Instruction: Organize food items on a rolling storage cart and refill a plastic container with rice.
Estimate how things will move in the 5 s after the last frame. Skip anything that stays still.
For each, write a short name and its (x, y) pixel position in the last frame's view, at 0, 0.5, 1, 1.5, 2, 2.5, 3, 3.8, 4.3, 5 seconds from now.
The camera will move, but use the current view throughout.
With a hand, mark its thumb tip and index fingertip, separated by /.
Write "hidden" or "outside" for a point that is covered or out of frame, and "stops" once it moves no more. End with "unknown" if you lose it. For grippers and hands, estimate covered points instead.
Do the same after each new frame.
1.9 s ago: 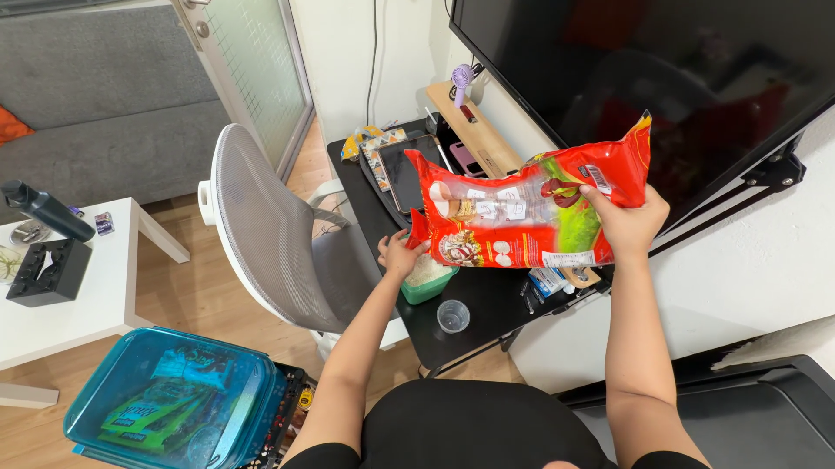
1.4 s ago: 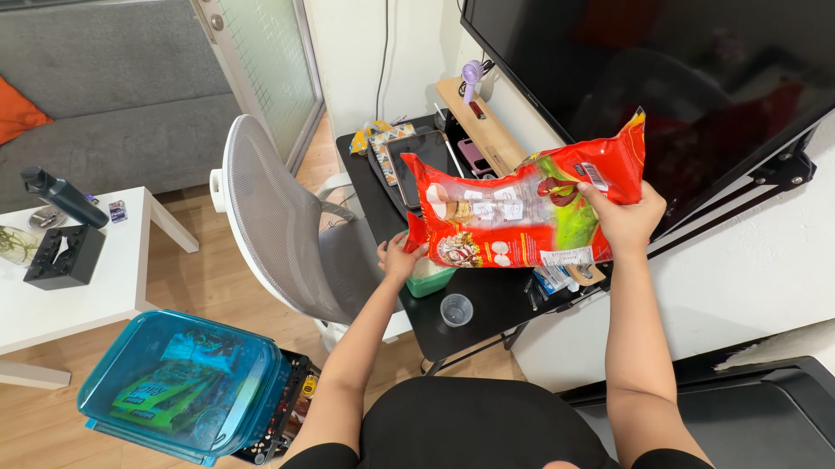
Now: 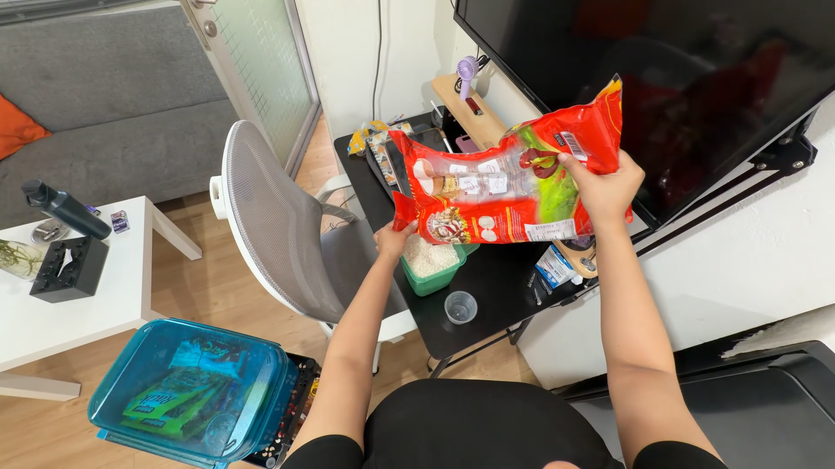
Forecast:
red rice bag: (506, 184) (532, 193) (534, 202) (522, 200) (525, 200) (539, 193) (534, 181) (554, 225) (542, 226) (530, 204)
left hand: (419, 221)/(406, 220) (436, 226)/(427, 227) (437, 238)/(427, 236) (425, 238)/(418, 233) (430, 240)/(421, 234) (437, 228)/(425, 222) (431, 216)/(423, 216) (439, 218)/(433, 212) (449, 197)/(445, 197) (491, 158)/(483, 149)
right hand: (564, 154)/(582, 145) (593, 166)/(616, 158) (598, 174)/(620, 165) (584, 173)/(606, 163) (587, 170)/(610, 158) (599, 164)/(623, 154) (599, 153)/(623, 144) (632, 227)/(657, 223) (622, 271)/(637, 268) (561, 264)/(546, 253)

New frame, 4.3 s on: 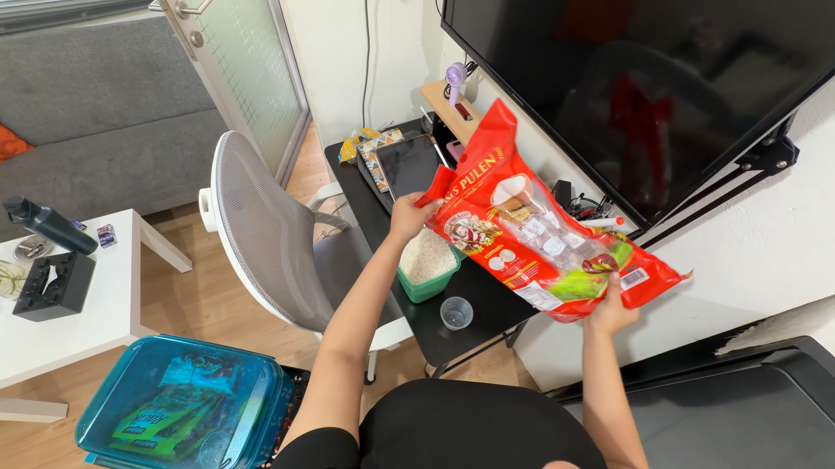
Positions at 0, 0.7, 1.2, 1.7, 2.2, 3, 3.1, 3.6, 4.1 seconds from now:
red rice bag: (535, 228) (522, 207) (547, 215) (550, 230) (542, 232) (557, 238) (556, 235) (557, 231) (555, 226)
left hand: (442, 201)/(438, 201) (482, 162)/(474, 153) (523, 157)/(517, 150) (525, 188)/(521, 171) (512, 219)/(478, 160) (517, 231)/(490, 194) (515, 241)/(483, 207) (512, 270)/(485, 222) (506, 273)/(485, 227)
right hand: (614, 271)/(629, 268) (554, 266)/(539, 255) (514, 274)/(507, 290) (550, 249)/(612, 246) (533, 228)/(580, 209) (541, 256)/(602, 259) (534, 271)/(591, 274) (485, 342)/(473, 331) (486, 329)/(479, 324)

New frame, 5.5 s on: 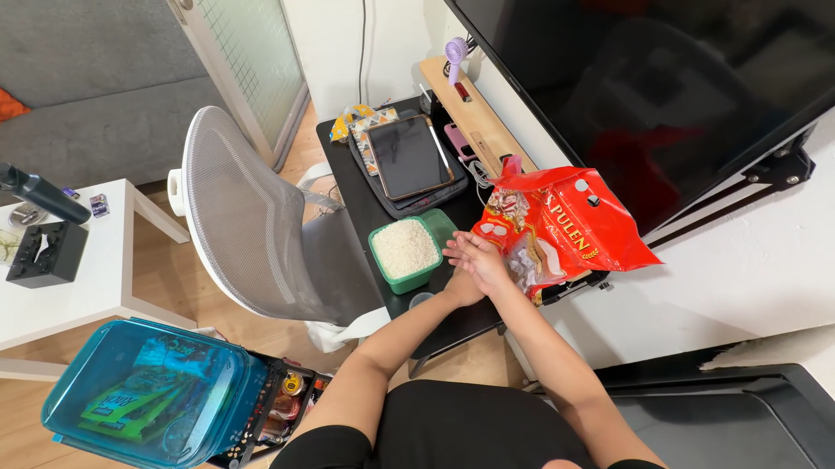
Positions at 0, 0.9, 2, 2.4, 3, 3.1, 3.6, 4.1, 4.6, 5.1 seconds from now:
red rice bag: (552, 229) (561, 258) (550, 233) (544, 222) stops
left hand: (493, 280)/(492, 260) (487, 264)/(468, 243) (451, 245)/(453, 232) (404, 253)/(405, 240) (400, 260)/(396, 241) (400, 258)/(395, 237) (406, 246)/(397, 228) (396, 248)/(390, 229) stops
right hand: (462, 238)/(454, 233) (530, 309)/(561, 300) (465, 292)/(483, 269) (404, 275)/(405, 245) (403, 269)/(402, 243) (403, 267)/(401, 242) (403, 254)/(400, 231) (402, 256)/(400, 230) (399, 254)/(395, 232) (397, 252)/(394, 231)

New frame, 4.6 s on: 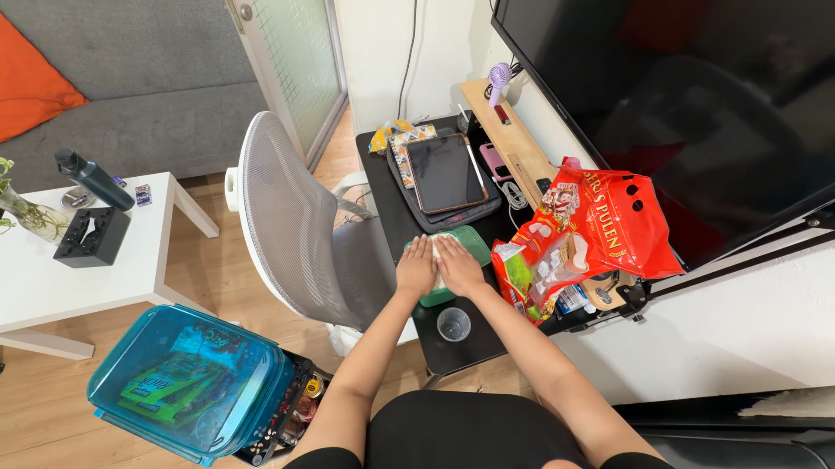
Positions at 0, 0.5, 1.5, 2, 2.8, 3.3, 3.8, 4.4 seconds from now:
left hand: (435, 257)/(429, 236) (432, 256)/(429, 235) (406, 240)/(412, 227) (415, 251)/(403, 235) (441, 253)/(421, 233) (454, 259)/(445, 236) (452, 256)/(448, 237) (431, 241)/(431, 228)
right hand: (438, 258)/(436, 238) (436, 257)/(434, 236) (421, 269)/(416, 248) (433, 260)/(429, 241) (461, 245)/(454, 232) (489, 249)/(487, 241) (469, 275)/(465, 262) (472, 261)/(470, 251)

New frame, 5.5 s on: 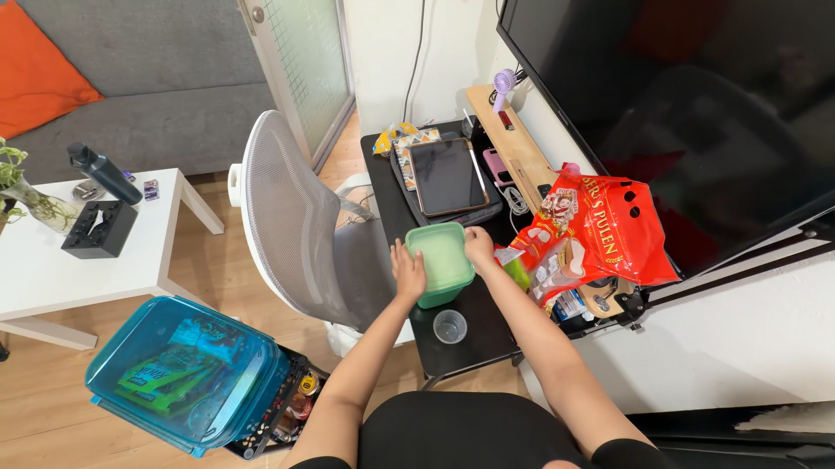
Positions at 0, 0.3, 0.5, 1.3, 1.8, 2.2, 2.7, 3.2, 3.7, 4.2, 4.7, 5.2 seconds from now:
green plastic container: (440, 270) (440, 270) (440, 270) (440, 270) (440, 270) (442, 265) (441, 265) (447, 272) (448, 275) (447, 274) (450, 280) (451, 284)
green container lid: (440, 255) (439, 259) (438, 260) (441, 259) (442, 259) (443, 255) (444, 255) (449, 262) (449, 265) (449, 266) (452, 273) (453, 279)
left hand: (420, 250)/(404, 239) (421, 257)/(399, 244) (417, 249)/(399, 245) (422, 244)/(409, 255) (423, 245)/(411, 255) (427, 242)/(409, 251) (437, 245)/(412, 244) (446, 238)/(431, 244) (444, 240)/(432, 255) (440, 240)/(430, 249) (424, 255)/(415, 260) (430, 246)/(425, 260)
right hand: (466, 225)/(464, 229) (452, 237)/(464, 236) (451, 238)/(465, 238) (440, 245)/(460, 251) (440, 241)/(457, 254) (444, 235)/(466, 241) (444, 234)/(466, 240) (453, 231)/(460, 246) (451, 233)/(458, 251) (460, 243)/(467, 264) (474, 266)/(473, 283) (479, 265)/(478, 281)

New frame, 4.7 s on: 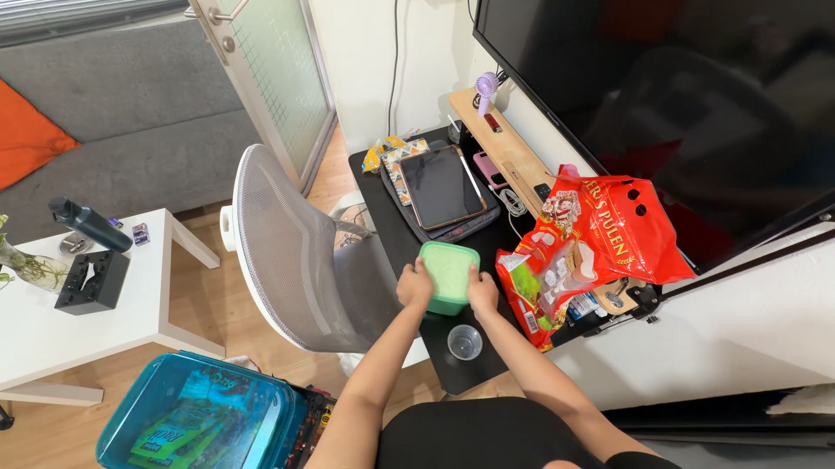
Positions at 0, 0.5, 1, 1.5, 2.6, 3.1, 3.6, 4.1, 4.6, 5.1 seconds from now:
green plastic container: (447, 279) (449, 282) (445, 273) (447, 273) (443, 274) (442, 273) (440, 271) (435, 282) (396, 344) outside
green container lid: (449, 272) (450, 275) (447, 266) (448, 267) (444, 268) (442, 266) (441, 264) (436, 277) (394, 340) outside
left hand: (420, 257)/(412, 263) (425, 247)/(422, 262) (433, 243)/(412, 247) (452, 251)/(421, 255) (443, 263)/(412, 263) (442, 262)/(412, 262) (441, 259)/(409, 256) (407, 265)/(407, 278) (356, 349)/(359, 365) outside
right hand: (470, 263)/(472, 279) (475, 262)/(476, 278) (463, 249)/(478, 257) (451, 248)/(470, 259) (446, 254)/(469, 258) (444, 259)/(457, 256) (446, 255)/(457, 255) (454, 251)/(460, 263) (407, 302)/(418, 310) outside/(418, 465)

